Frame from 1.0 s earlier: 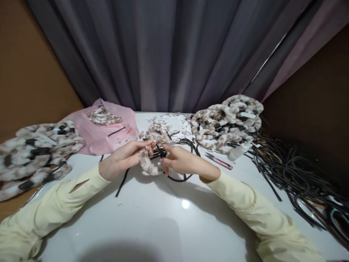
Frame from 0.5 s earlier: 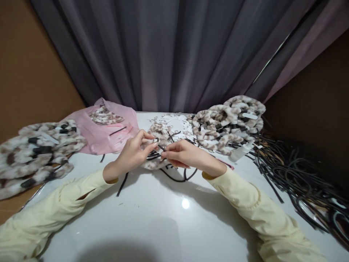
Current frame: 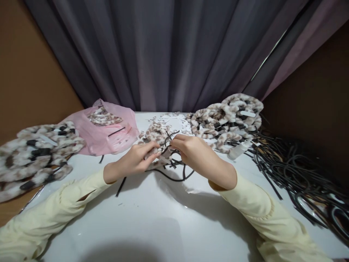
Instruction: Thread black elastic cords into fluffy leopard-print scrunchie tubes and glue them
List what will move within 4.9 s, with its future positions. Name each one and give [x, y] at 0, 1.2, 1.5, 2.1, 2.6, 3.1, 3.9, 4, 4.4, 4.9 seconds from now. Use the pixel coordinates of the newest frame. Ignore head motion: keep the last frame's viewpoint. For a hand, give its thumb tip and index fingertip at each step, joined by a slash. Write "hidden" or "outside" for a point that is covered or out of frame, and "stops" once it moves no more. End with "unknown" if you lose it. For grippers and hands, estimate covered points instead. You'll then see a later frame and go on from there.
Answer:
fluffy leopard-print scrunchie tube with black ends: [161, 156] [165, 158] [162, 155] [161, 152] [160, 145] [161, 146] [164, 159] [164, 160] [166, 151] [159, 157]
left hand: [159, 154]/[161, 150] [155, 157]/[167, 156] [164, 155]/[163, 151] [166, 136]/[165, 141] [161, 130]/[157, 137] [159, 136]/[160, 144] [166, 138]/[163, 146] [167, 140]/[163, 148] [167, 140]/[165, 142] [166, 133]/[161, 140]
right hand: [184, 148]/[175, 154] [167, 158]/[166, 157] [172, 151]/[172, 156] [171, 138]/[164, 130] [158, 147]/[156, 147] [170, 152]/[173, 157] [180, 137]/[174, 140] [178, 138]/[173, 143] [173, 136]/[167, 137] [165, 143]/[165, 143]

